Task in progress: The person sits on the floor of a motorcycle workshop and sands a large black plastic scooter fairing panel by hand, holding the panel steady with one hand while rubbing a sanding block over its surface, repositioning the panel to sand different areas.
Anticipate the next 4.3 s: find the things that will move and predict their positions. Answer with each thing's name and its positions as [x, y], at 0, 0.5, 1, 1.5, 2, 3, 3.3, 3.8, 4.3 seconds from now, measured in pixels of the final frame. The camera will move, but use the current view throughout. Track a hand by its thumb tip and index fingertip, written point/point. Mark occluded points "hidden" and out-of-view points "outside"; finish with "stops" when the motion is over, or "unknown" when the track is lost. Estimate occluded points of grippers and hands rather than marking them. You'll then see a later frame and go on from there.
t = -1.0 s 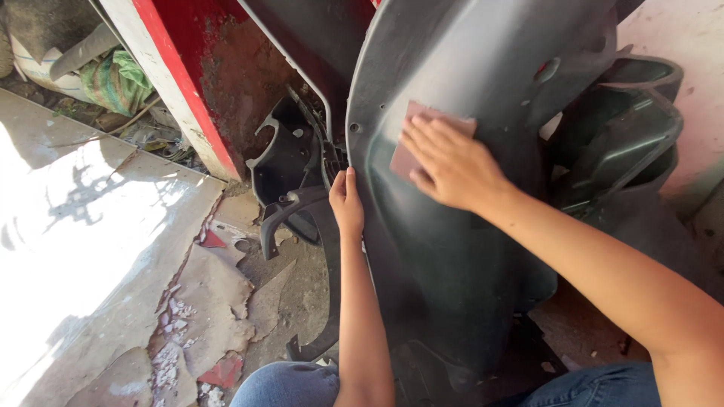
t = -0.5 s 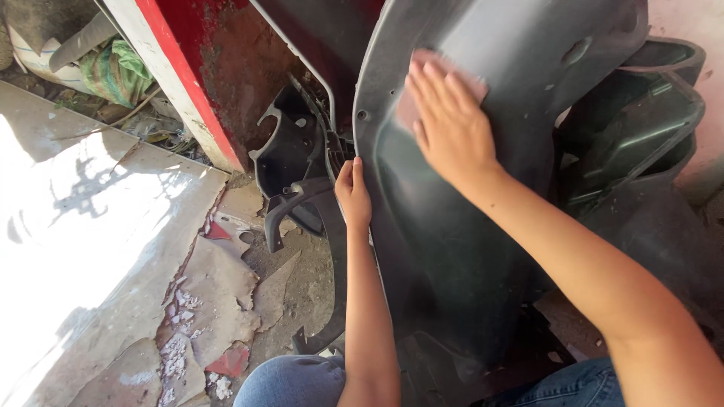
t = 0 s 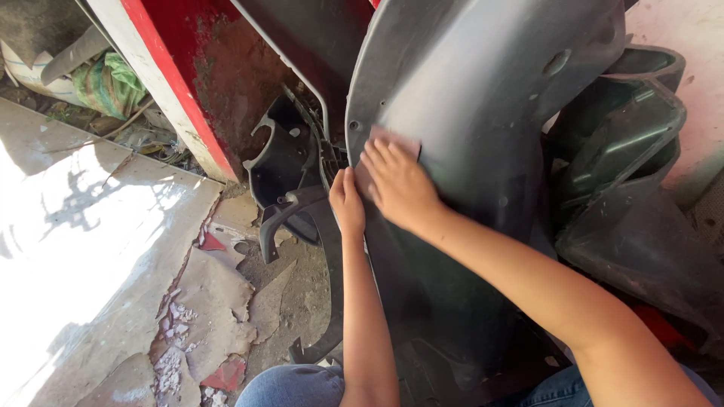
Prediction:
large black plastic scooter fairing panel: [458, 167] [455, 167] [444, 176] [438, 177] [445, 177] [453, 160] stops
reddish-brown sanding pad: [387, 161] [414, 175] [479, 149] [558, 52] outside [403, 48] [393, 92] [375, 152] [395, 172]
left hand: [347, 169]/[355, 185] [349, 166]/[355, 183] [353, 163]/[357, 175] [353, 159]/[355, 170] [352, 158]/[354, 171] [353, 160]/[356, 177] [346, 162]/[353, 176] [337, 164]/[351, 172] [331, 166]/[359, 166]
right hand: [370, 182]/[371, 142] [403, 205]/[387, 171] [463, 178]/[463, 138] [520, 88]/[565, 32] [465, 47]/outside [355, 116]/[376, 41] [356, 147]/[366, 82] [350, 194]/[360, 136] [382, 200]/[382, 146]

